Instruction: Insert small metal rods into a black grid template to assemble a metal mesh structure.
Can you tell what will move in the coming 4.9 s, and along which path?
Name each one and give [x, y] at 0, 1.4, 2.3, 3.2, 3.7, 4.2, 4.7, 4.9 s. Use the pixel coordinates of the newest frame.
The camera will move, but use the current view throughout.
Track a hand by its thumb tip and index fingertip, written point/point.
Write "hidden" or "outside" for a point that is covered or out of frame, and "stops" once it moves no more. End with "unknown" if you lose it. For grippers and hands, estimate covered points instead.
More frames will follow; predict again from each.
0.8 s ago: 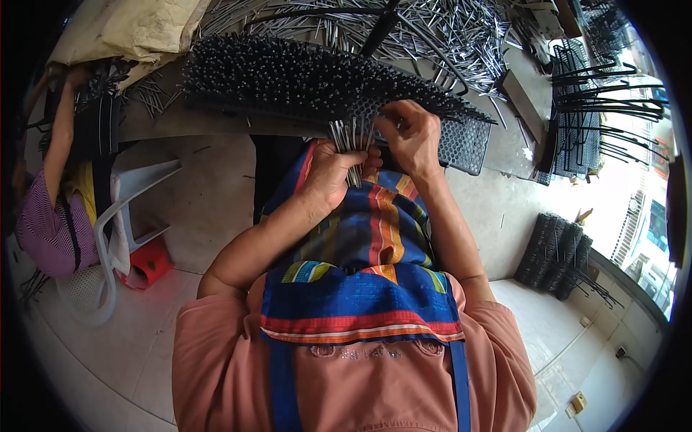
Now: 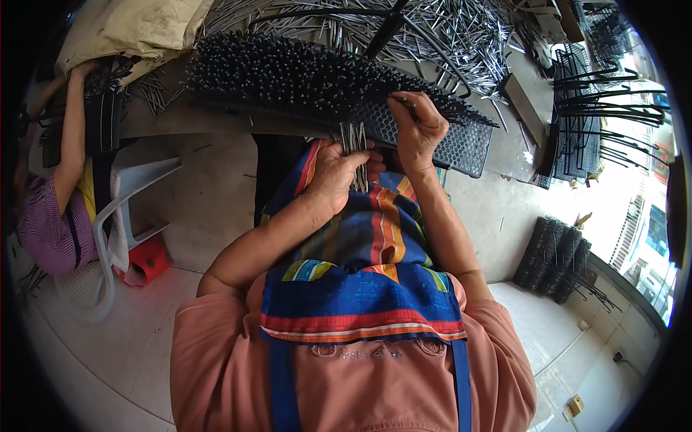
right hand: [393, 102]/[395, 96] [383, 94]/[387, 84] [412, 103]/[414, 99] [401, 108]/[405, 103] [397, 115]/[399, 109] [398, 100]/[399, 97] [383, 102]/[385, 95] [381, 103]/[383, 97]

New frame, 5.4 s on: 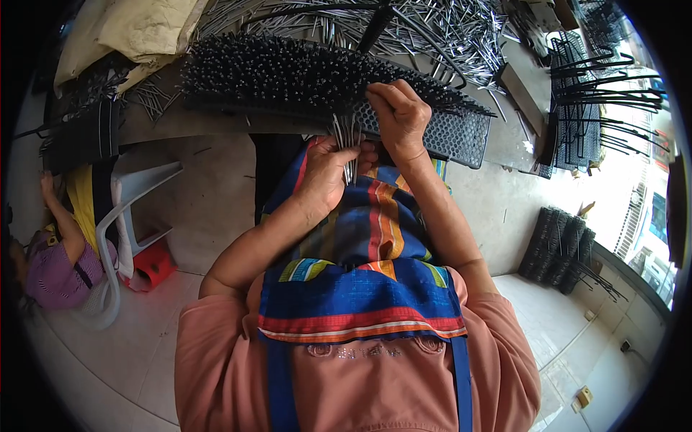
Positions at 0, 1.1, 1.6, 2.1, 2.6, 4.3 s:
bundle of thin metal rods: [348, 144] [354, 158] [357, 155] [360, 152] [361, 146] [383, 138]
left hand: [359, 148]/[364, 137] [361, 164]/[370, 155] [365, 161]/[371, 154] [369, 157]/[374, 150] [368, 156]/[375, 145] [387, 143]/[398, 139]
right hand: [373, 95]/[374, 88] [403, 98]/[404, 95] [401, 96]/[402, 92] [397, 105]/[397, 98] [387, 109]/[388, 102] [404, 111]/[405, 105]

